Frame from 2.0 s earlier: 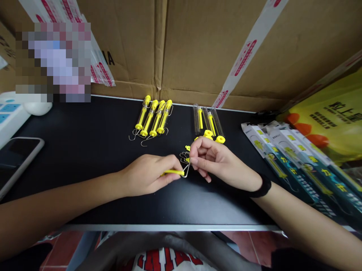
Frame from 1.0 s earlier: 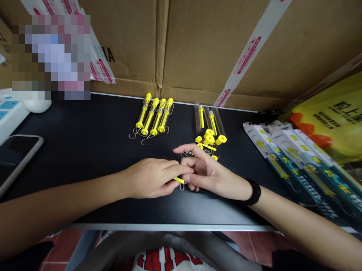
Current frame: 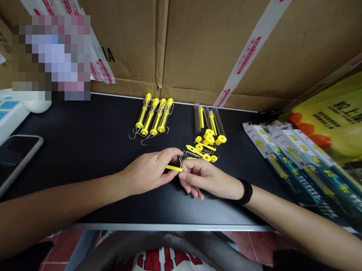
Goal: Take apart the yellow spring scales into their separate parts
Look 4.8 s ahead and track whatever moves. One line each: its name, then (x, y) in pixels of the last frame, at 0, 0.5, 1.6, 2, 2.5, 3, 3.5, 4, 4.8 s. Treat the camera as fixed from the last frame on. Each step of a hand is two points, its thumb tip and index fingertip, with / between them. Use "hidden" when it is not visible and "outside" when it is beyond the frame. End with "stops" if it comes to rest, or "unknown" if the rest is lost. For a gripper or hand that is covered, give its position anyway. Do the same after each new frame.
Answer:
yellow inner rod of a spring scale: (171, 168) (174, 172) (178, 174) (178, 174) (178, 174) (180, 173) (176, 170) (179, 169) (172, 147)
metal hook: (181, 163) (182, 168) (183, 173) (183, 172) (184, 173) (185, 170) (184, 168) (183, 166) (186, 168)
left hand: (174, 169)/(180, 156) (173, 173)/(182, 158) (175, 174)/(186, 161) (175, 175)/(186, 162) (174, 175)/(186, 161) (174, 174)/(188, 160) (174, 171)/(182, 158) (172, 168)/(167, 173) (168, 151)/(165, 154)
right hand: (178, 177)/(188, 183) (176, 179)/(184, 191) (175, 184)/(186, 199) (176, 184)/(186, 200) (177, 185)/(190, 200) (177, 182)/(188, 197) (176, 178)/(188, 194) (176, 183)/(191, 194) (180, 182)/(197, 194)

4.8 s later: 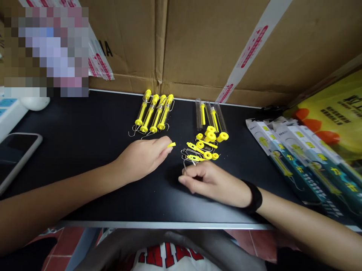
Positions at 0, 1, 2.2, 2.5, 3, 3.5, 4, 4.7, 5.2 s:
yellow inner rod of a spring scale: (171, 145) (171, 158) (179, 150) (173, 162) (172, 147) (173, 152) (173, 150) (186, 158) (190, 153)
metal hook: (186, 166) (191, 154) hidden hidden hidden hidden hidden hidden hidden
round yellow end cap: hidden hidden (174, 150) (180, 163) (183, 137) (179, 127) (186, 130) (194, 138) (199, 144)
left hand: (167, 149)/(164, 152) (171, 161)/(169, 161) (164, 157)/(167, 145) (170, 163)/(168, 161) (168, 150)/(165, 148) (168, 155)/(165, 155) (168, 153)/(165, 153) (173, 160)/(176, 155) (173, 159)/(177, 153)
right hand: (179, 180)/(197, 192) (198, 155)/(209, 163) (188, 152)/(189, 160) (180, 171)/(179, 162) (201, 144)/(201, 149) (193, 139)/(188, 132) (184, 135)/(180, 131) (193, 162)/(189, 158) (201, 158)/(203, 157)

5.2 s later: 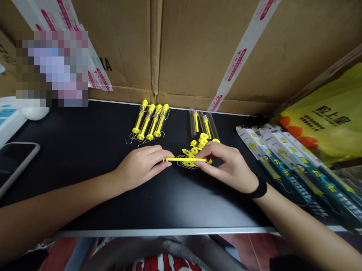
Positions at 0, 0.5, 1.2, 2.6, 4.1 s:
yellow inner rod of a spring scale: (184, 160) (226, 121) (219, 128) stops
yellow spring scale with clear tube: (161, 120) (161, 120) (161, 120) (174, 150) (174, 166)
left hand: (169, 165)/(173, 160) (169, 169)/(177, 164) (167, 164)/(172, 162) (167, 159)/(182, 142) (165, 170)/(179, 156)
right hand: (196, 164)/(197, 163) (230, 128)/(235, 132) (223, 128)/(227, 134) (224, 125)/(220, 127) (189, 169)/(191, 174)

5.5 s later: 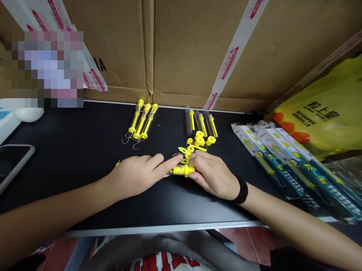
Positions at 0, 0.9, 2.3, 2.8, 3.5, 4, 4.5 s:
left hand: (165, 173)/(179, 158) (166, 171)/(182, 154) (163, 176)/(177, 160) (161, 168)/(176, 154) (161, 181)/(177, 165) (162, 170)/(170, 160) (164, 171)/(169, 159)
right hand: (189, 175)/(192, 175) (191, 161)/(198, 174) (186, 178)/(187, 175) (187, 170)/(191, 172) (181, 183)/(187, 179) (185, 171)/(187, 172) (186, 171)/(187, 170)

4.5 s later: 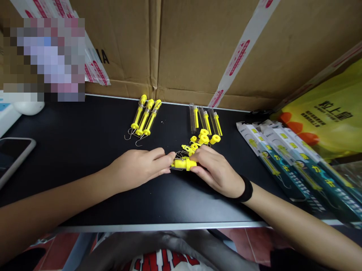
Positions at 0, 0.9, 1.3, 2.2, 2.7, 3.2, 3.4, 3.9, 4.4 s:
right hand: (190, 169)/(191, 168) (190, 174)/(190, 159) (192, 166)/(191, 165) (190, 167)/(191, 164) (190, 169)/(190, 160) (191, 168)/(189, 160) (191, 167)/(190, 162) (191, 166)/(189, 160) (193, 166)/(192, 165)

